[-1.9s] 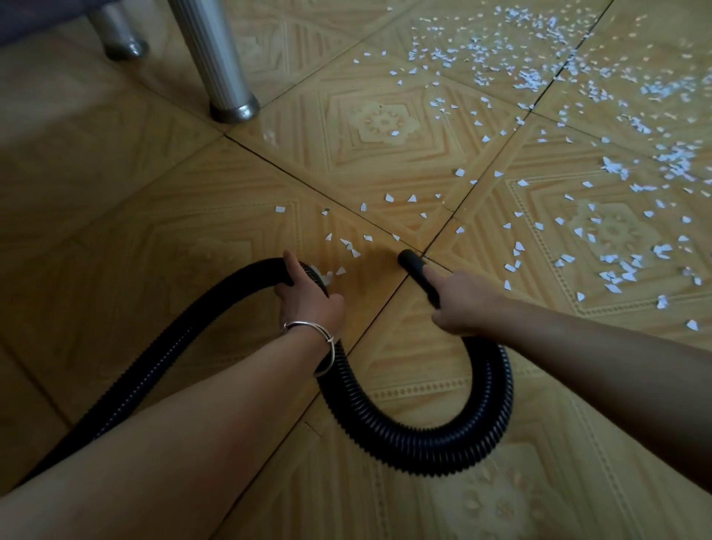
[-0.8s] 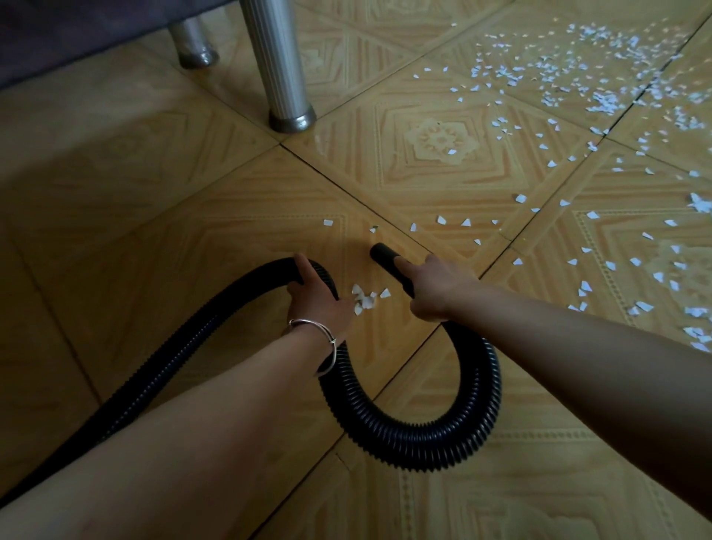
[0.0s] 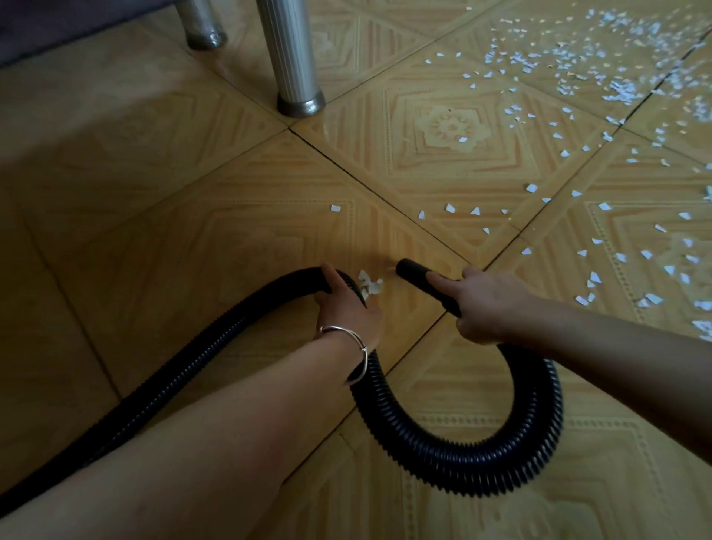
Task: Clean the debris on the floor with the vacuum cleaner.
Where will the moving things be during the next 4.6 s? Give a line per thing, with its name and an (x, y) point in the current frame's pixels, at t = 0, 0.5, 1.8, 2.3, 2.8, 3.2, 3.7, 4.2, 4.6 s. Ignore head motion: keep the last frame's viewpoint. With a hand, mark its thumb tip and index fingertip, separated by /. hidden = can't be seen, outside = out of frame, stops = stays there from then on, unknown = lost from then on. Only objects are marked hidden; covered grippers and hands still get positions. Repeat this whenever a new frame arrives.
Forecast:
black ribbed vacuum hose with nozzle: (389, 428) (341, 443) (416, 349) (349, 350) (412, 374) (423, 358) (461, 393) (474, 440) (505, 397)
left hand: (370, 300)/(318, 259) (338, 302)/(285, 254) (398, 245)/(353, 208) (341, 246)/(300, 205) (432, 256)/(399, 208) (440, 247)/(410, 204) (492, 266)/(460, 219) (531, 300)/(500, 246) (527, 280)/(496, 235)
right hand: (454, 305)/(422, 259) (396, 326)/(364, 276) (493, 242)/(480, 206) (372, 233)/(353, 197) (502, 286)/(506, 238) (521, 268)/(523, 231) (561, 306)/(560, 256) (597, 376)/(605, 324) (623, 306)/(623, 277)

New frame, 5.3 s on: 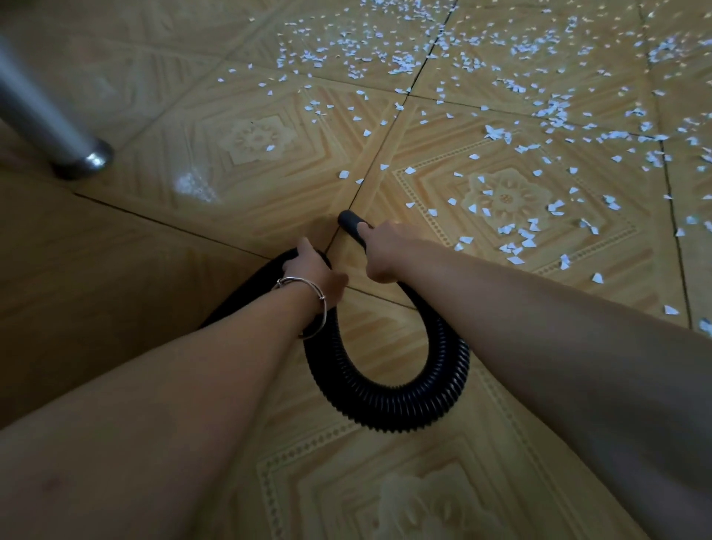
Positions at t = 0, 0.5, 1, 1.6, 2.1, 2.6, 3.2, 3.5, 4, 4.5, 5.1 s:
black ribbed vacuum hose with nozzle: (345, 394) (381, 513) (436, 468) (485, 456) (505, 438) (489, 510) (545, 440) (535, 443) (591, 464) outside outside
left hand: (336, 272)/(297, 235) (400, 324)/(365, 273) (433, 310)/(391, 265) (486, 298)/(444, 263) (506, 288)/(462, 254) (505, 322)/(465, 280) (556, 298)/(515, 261) (564, 290)/(528, 250) (628, 312)/(594, 264) (675, 364)/(631, 294) outside/(709, 333)
right hand: (377, 253)/(363, 230) (465, 370)/(459, 301) (515, 323)/(502, 282) (577, 302)/(567, 281) (562, 309)/(539, 275) (593, 383)/(574, 337) (652, 340)/(636, 298) (647, 357)/(640, 314) outside outside outside

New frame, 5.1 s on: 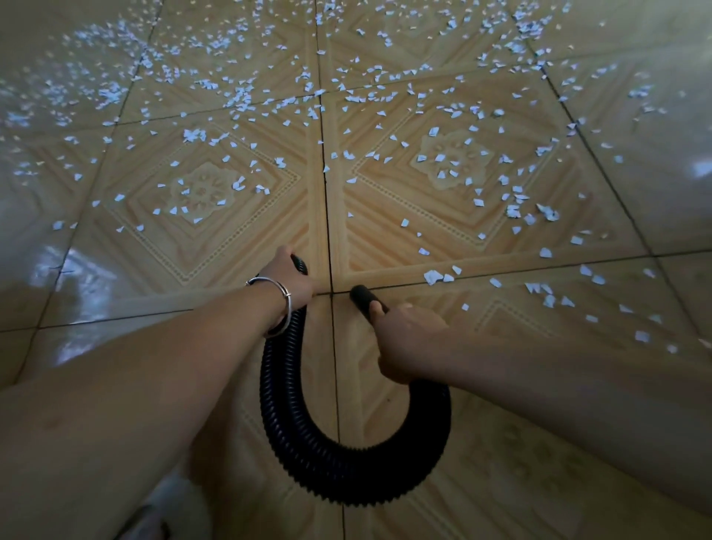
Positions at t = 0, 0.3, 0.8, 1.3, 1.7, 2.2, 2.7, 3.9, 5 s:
black ribbed vacuum hose with nozzle: (306, 454) (347, 429) (370, 401) (371, 356) (375, 408) (384, 409) (408, 399) (492, 433) (554, 430)
left hand: (316, 288)/(291, 247) (362, 273)/(342, 232) (373, 263)/(354, 225) (380, 249)/(360, 218) (420, 279)/(408, 246) (428, 274)/(418, 249) (464, 273)/(454, 236) (553, 294)/(547, 293) (590, 292)/(564, 262)
right hand: (383, 344)/(367, 289) (431, 342)/(428, 287) (455, 320)/(455, 280) (437, 267)/(429, 233) (470, 344)/(476, 290) (487, 360)/(492, 306) (513, 345)/(519, 295) (661, 421)/(675, 382) outside

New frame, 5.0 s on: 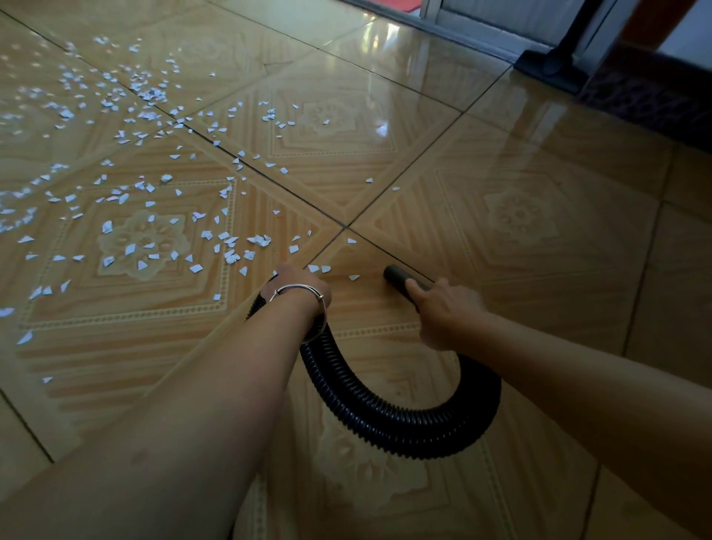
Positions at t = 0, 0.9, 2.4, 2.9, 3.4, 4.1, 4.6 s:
black ribbed vacuum hose with nozzle: (365, 414) (351, 379) (358, 302) (319, 308) (301, 292) (383, 261) (411, 244)
left hand: (313, 289)/(286, 276) (273, 269)/(253, 260) (242, 270)/(261, 261) (209, 295)/(224, 283) (203, 288)/(214, 279) (289, 244)/(300, 241) (318, 228)/(327, 224)
right hand: (423, 315)/(406, 269) (393, 273)/(377, 237) (342, 220)/(313, 211) (293, 242)/(258, 235) (282, 225)/(245, 215) (393, 195)/(371, 185) (428, 182)/(409, 169)

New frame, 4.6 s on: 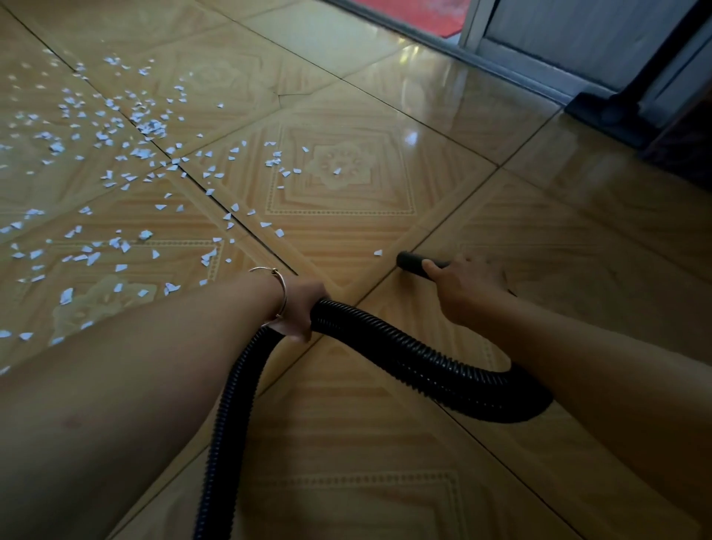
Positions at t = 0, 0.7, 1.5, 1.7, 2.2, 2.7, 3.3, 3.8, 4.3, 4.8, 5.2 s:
black ribbed vacuum hose with nozzle: (417, 365) (302, 325) (251, 329) (251, 335) (242, 343) (224, 359) (207, 416) (214, 463) (172, 434) (172, 385) (189, 339)
left hand: (300, 337)/(314, 330) (176, 335)/(183, 325) (126, 353)/(121, 337) (126, 362)/(123, 345) (116, 371)/(111, 355) (99, 386)/(87, 369) (84, 441)/(87, 426) (93, 470)/(103, 453) (40, 460)/(66, 429) (50, 431)/(47, 404) (68, 365)/(76, 334)
right hand: (447, 281)/(426, 256) (315, 248)/(290, 226) (262, 251)/(227, 234) (258, 254)/(226, 241) (256, 260)/(220, 244) (222, 278)/(175, 270) (203, 329)/(145, 326) (210, 377)/(145, 374) (163, 353)/(142, 328) (166, 322)/(139, 290) (168, 293)/(130, 269)

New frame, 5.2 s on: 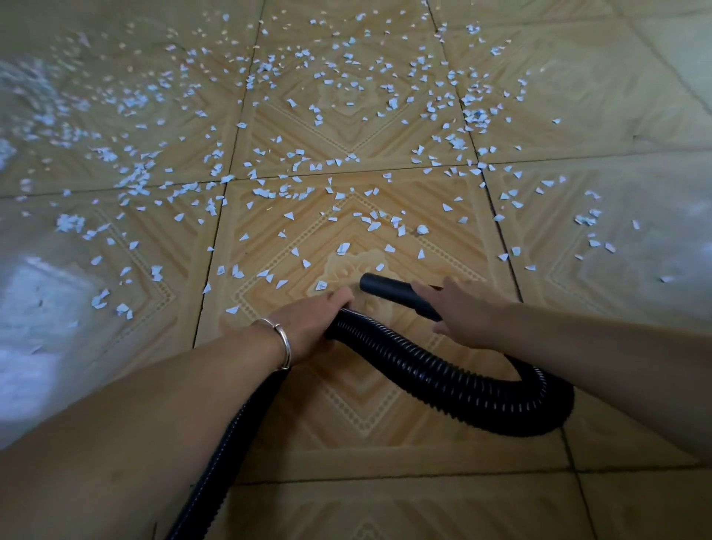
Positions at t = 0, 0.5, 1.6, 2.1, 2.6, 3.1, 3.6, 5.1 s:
black ribbed vacuum hose with nozzle: (423, 376) (415, 368) (441, 316) (425, 303) (402, 339) (372, 367) (349, 405) (299, 372)
left hand: (332, 330)/(350, 307) (352, 299)/(362, 299) (347, 301)/(361, 284) (333, 297)/(344, 281) (314, 323)/(330, 297) (282, 352)/(295, 326) (261, 378)/(270, 357) (211, 334)/(232, 312)
right hand: (427, 315)/(409, 271) (413, 297)/(384, 260) (462, 252)/(448, 222) (429, 247)/(413, 218) (384, 280)/(362, 246) (344, 295)/(319, 262) (306, 325)/(274, 289) (263, 291)/(235, 265)

